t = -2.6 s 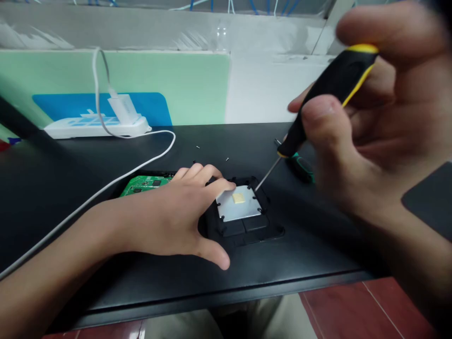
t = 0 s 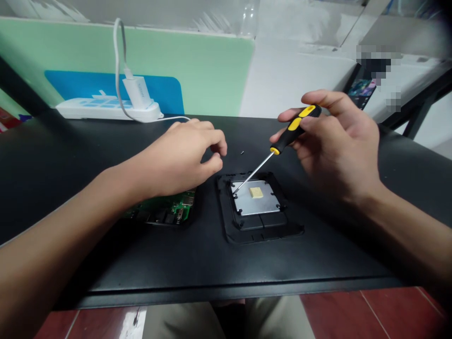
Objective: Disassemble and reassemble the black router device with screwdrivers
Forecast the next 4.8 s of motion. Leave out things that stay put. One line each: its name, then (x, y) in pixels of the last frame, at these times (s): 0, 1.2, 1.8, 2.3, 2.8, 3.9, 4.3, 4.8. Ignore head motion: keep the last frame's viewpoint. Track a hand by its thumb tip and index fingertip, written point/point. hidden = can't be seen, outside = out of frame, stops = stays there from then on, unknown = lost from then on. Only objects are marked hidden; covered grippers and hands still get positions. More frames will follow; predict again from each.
black and yellow screwdriver: (288, 136) (289, 137) (292, 136) (297, 134) (297, 135) (292, 118) (288, 101) (316, 99)
small black screw: (234, 193) (235, 195) (238, 197) (240, 195) (238, 197) (235, 195) (233, 194) (250, 193)
left hand: (219, 157)/(222, 159) (213, 178)/(230, 191) (227, 177)/(235, 201) (228, 182)/(236, 205) (224, 187)/(233, 211) (217, 181)/(228, 203) (231, 194)/(230, 194) (222, 184)/(232, 205)
right hand: (295, 123)/(304, 102) (302, 130)/(304, 104) (305, 128)/(305, 103) (306, 127)/(312, 101) (304, 126)/(316, 99) unknown

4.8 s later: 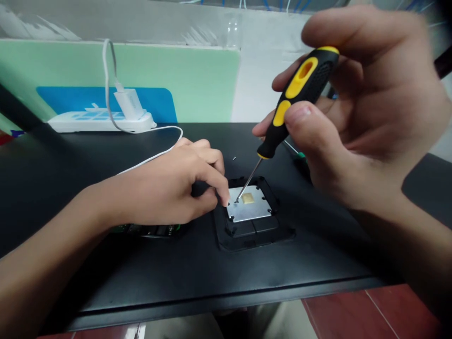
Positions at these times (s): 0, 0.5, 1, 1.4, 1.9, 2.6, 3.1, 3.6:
black and yellow screwdriver: (291, 107) (288, 107) (285, 108) (285, 109) (284, 112) (283, 112) (283, 112) (279, 113)

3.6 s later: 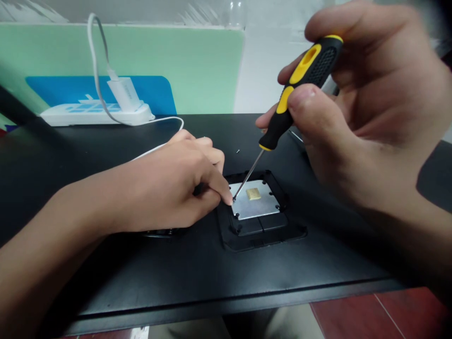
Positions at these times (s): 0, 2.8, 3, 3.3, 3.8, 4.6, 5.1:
left hand: (219, 188)/(233, 213) (237, 258)/(241, 181) (236, 257)/(245, 184) (238, 258)/(248, 181) (231, 257)/(239, 183) (234, 262)/(242, 184) (237, 266)/(254, 173)

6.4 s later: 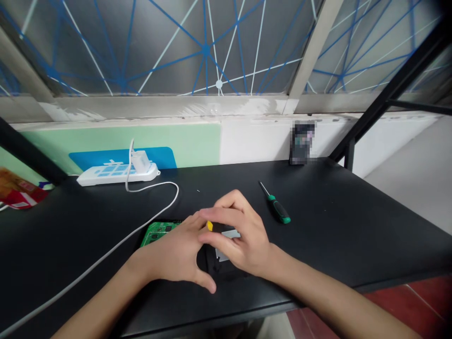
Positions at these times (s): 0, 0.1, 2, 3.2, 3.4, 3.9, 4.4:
black and yellow screwdriver: (212, 227) (214, 232) hidden (249, 197) stops
black router case with green circuit board: (157, 233) (157, 233) (157, 233) (162, 248) (163, 249) (194, 245) (209, 228)
left hand: (217, 294)/(227, 243) (218, 294)/(229, 242) (220, 294)/(230, 228) (153, 268)/(161, 218) (146, 275)/(157, 217) (186, 273)/(186, 215) (206, 258)/(202, 203)
right hand: (202, 236)/(199, 216) (203, 239)/(203, 220) (215, 225)/(213, 206) (246, 197)/(244, 185) (245, 196)/(246, 184) (239, 196)/(240, 185) (226, 256)/(225, 219)

